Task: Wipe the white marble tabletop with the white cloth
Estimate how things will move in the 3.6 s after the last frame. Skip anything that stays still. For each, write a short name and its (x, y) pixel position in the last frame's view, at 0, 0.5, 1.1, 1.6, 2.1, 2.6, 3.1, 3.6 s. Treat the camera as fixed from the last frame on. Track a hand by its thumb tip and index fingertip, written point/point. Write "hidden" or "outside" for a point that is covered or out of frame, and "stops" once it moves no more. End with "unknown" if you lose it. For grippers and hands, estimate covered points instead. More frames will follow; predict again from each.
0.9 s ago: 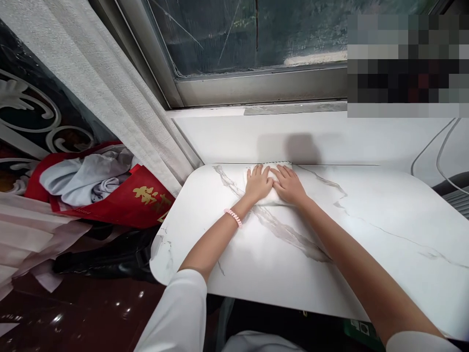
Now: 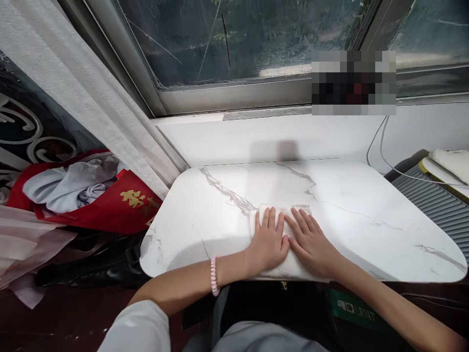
white cloth: (284, 242) (286, 179) (295, 191) (332, 249) (330, 214) (335, 178) (391, 221) (409, 251)
left hand: (287, 235)/(283, 213) (285, 172)/(283, 164) (299, 183)/(295, 173) (346, 246)/(333, 220) (339, 207)/(334, 193) (339, 170)/(332, 162) (399, 216)/(386, 197) (429, 247)/(411, 222)
right hand: (288, 235)/(281, 215) (290, 170)/(285, 164) (303, 184)/(295, 176) (343, 243)/(334, 221) (337, 206)/(333, 192) (340, 170)/(333, 161) (401, 215)/(389, 196) (424, 239)/(409, 219)

